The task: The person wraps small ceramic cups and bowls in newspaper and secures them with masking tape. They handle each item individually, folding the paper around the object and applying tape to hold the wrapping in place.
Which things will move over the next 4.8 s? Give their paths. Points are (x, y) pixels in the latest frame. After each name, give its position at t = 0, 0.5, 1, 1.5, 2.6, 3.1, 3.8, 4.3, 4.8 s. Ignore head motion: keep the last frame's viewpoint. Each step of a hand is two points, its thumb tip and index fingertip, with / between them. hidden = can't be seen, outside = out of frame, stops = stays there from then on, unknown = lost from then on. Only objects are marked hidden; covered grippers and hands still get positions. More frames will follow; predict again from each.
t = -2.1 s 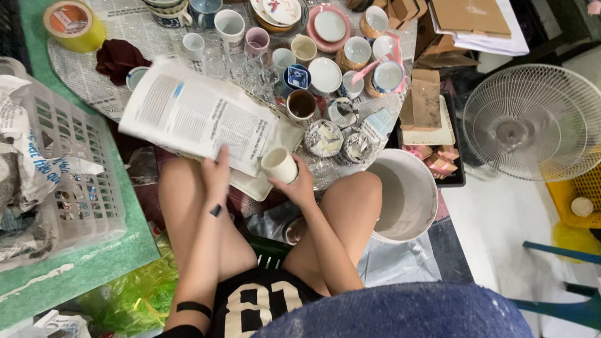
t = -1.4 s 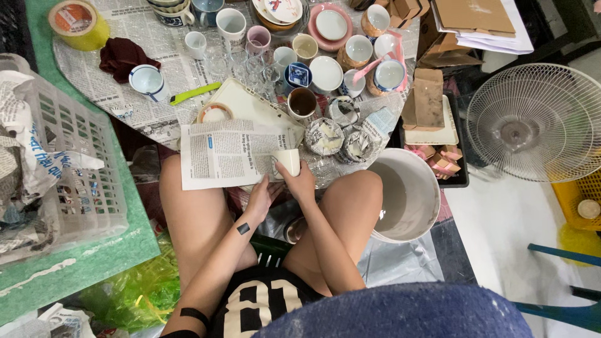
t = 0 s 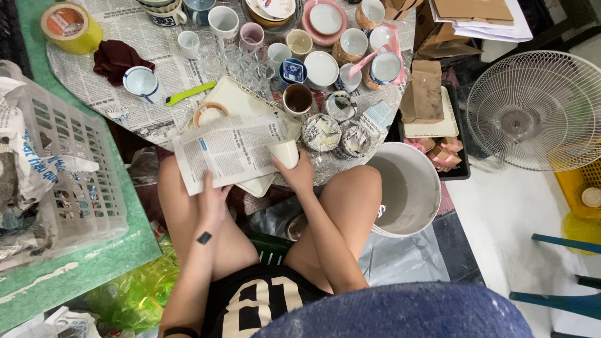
small white ceramic cup: (285, 154) (270, 149) (272, 150) (262, 159) (267, 160) (272, 157) (256, 153) stops
newspaper sheet: (230, 152) (228, 153) (222, 136) (225, 157) (244, 157) (255, 160) (244, 164) stops
narrow masking tape roll: (209, 115) (209, 115) (209, 115) (209, 115) (209, 115) (209, 115) (213, 113) (163, 106) (158, 112)
left hand: (213, 172)/(218, 166) (206, 190)/(211, 184) (229, 181)/(231, 174) (249, 207)/(257, 198) (217, 181)/(221, 177) (234, 189)/(230, 164) (207, 128)/(211, 127) (175, 132)/(171, 121) (185, 138)/(171, 117)
right hand: (273, 160)/(294, 151) (262, 163)/(282, 140) (261, 162)/(282, 138) (268, 158)/(262, 154) (260, 176)/(275, 147) (269, 166)/(273, 155) (249, 159)/(259, 149) stops

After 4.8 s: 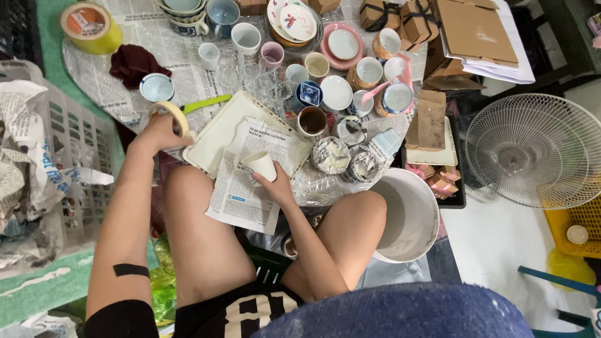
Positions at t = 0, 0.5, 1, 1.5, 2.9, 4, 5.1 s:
small white ceramic cup: (261, 166) (260, 166) (259, 167) (258, 167) (278, 167) (261, 162) (260, 159)
newspaper sheet: (248, 177) (248, 177) (248, 177) (248, 177) (241, 122) stops
narrow masking tape roll: (170, 120) (183, 133) (182, 124) (181, 124) (167, 129) stops
left hand: (192, 145)/(179, 123) (196, 149)/(191, 135) (171, 120)/(170, 111) (193, 136)/(170, 107) (216, 118)/(206, 111) (261, 171)/(257, 146) (258, 166)/(255, 149)
right hand: (254, 175)/(264, 164) (253, 175)/(264, 163) (252, 176)/(264, 163) (251, 177)/(263, 164) (274, 186)/(279, 150) (276, 175)/(277, 170) (275, 179)/(268, 172)

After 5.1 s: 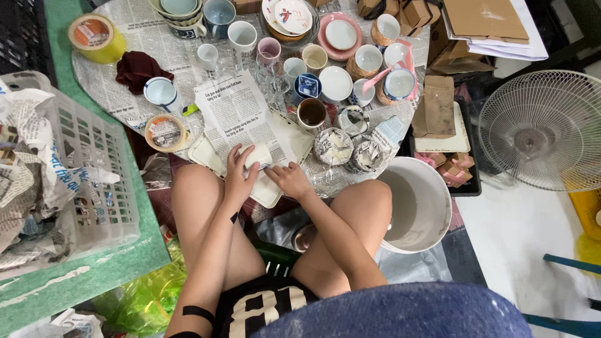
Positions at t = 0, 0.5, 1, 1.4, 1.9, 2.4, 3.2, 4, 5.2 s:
narrow masking tape roll: (166, 132) (166, 132) (166, 132) (166, 132) (166, 132) (166, 132) (175, 133) (243, 208) (255, 220)
left hand: (258, 164)/(254, 148) (260, 164)/(251, 144) (265, 173)/(244, 141) (265, 181)/(251, 144) (269, 175)/(262, 145) (212, 142)/(200, 127) (184, 148)/(179, 145) (256, 218)/(253, 212) (268, 221)/(270, 203)
right hand: (276, 177)/(269, 170) (279, 176)/(271, 170) (277, 169)/(278, 166) (294, 171)/(302, 168) (289, 176)/(297, 169) (289, 177)/(294, 173) (293, 172)/(295, 167) (268, 187)/(267, 183) (277, 206)/(280, 202)

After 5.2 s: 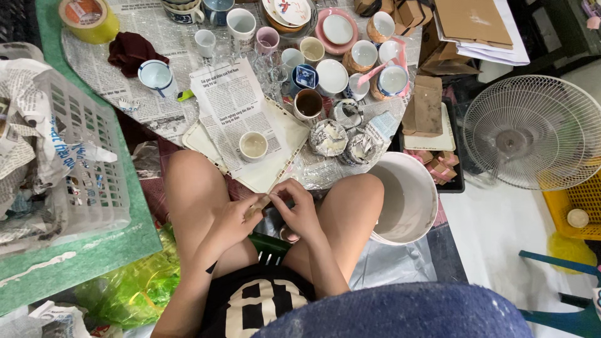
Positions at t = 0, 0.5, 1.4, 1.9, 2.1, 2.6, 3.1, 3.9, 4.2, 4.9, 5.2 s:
narrow masking tape roll: (254, 207) (248, 202) (247, 203) (246, 201) (247, 201) (250, 203) (254, 207) (249, 209) (242, 206) (235, 205) (178, 178)
left hand: (263, 212)/(265, 194) (261, 205)/(253, 191) (264, 207)/(262, 202) (265, 204)/(261, 202) (264, 202)/(260, 200) (268, 202)/(267, 200) (269, 199)/(267, 198) (267, 199)/(264, 194) (261, 195)/(263, 185) (252, 194)/(253, 189) (172, 168)/(173, 160)
right hand: (272, 196)/(275, 193) (274, 197)/(276, 196) (273, 212)/(274, 201) (271, 205)/(273, 200) (278, 201)/(274, 200) (279, 203)/(279, 193) (276, 198)/(277, 193) (276, 198)/(276, 193) (280, 193)/(283, 177) (264, 200)/(264, 197) (282, 205)/(281, 203)

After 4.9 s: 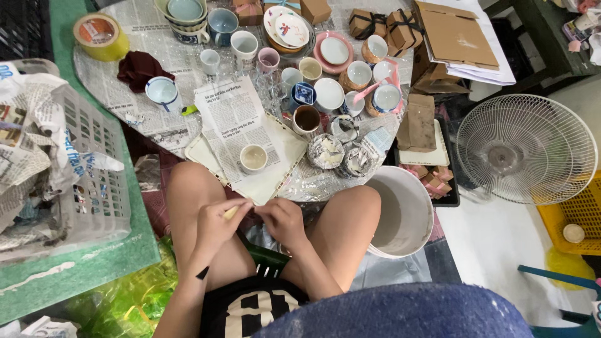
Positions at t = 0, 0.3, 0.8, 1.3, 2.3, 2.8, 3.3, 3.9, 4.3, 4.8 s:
narrow masking tape roll: (231, 212) (177, 188) (161, 125) (163, 124) (178, 132) (262, 192) (259, 207) (258, 217) stops
left hand: (248, 204)/(249, 200) (171, 180)/(172, 172) (188, 133)/(171, 101) (195, 139)/(179, 111) (190, 148)/(176, 123) (266, 216)/(265, 190) (268, 218)/(271, 194) (273, 219)/(272, 216) (268, 223)/(268, 221) (268, 214)/(266, 211)
right hand: (260, 210)/(259, 208) (277, 215)/(275, 214) (295, 193)/(299, 178) (288, 187)/(296, 180) (296, 187)/(303, 189) (279, 202)/(279, 194) (273, 218)/(274, 214) (276, 211)/(286, 197) (275, 221)/(273, 216) (275, 213)/(275, 209)

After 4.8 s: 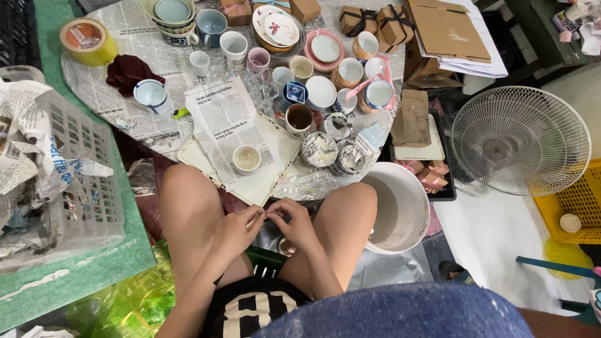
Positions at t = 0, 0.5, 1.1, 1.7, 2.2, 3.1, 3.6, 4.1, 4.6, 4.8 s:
small white ceramic cup: (246, 159) (246, 159) (246, 159) (246, 159) (243, 160) (228, 164) (240, 168) stops
narrow masking tape roll: (250, 221) (209, 186) (166, 132) (163, 136) stops
left hand: (262, 217)/(261, 213) (203, 176)/(205, 175) (192, 134)/(174, 115) (191, 140)/(181, 137) (246, 178)/(238, 162) (234, 164)/(220, 154) (251, 180)/(234, 153) (250, 180)/(233, 153) (245, 184)/(241, 155) (245, 184)/(239, 155)
right hand: (269, 215)/(270, 211) (283, 215)/(286, 215) (280, 180)/(291, 181) (283, 191)/(296, 192) (261, 183)/(257, 173) (261, 186)/(253, 175) (262, 182)/(257, 177) (259, 181)/(256, 175) (262, 183)/(255, 178) (262, 184)/(257, 178)

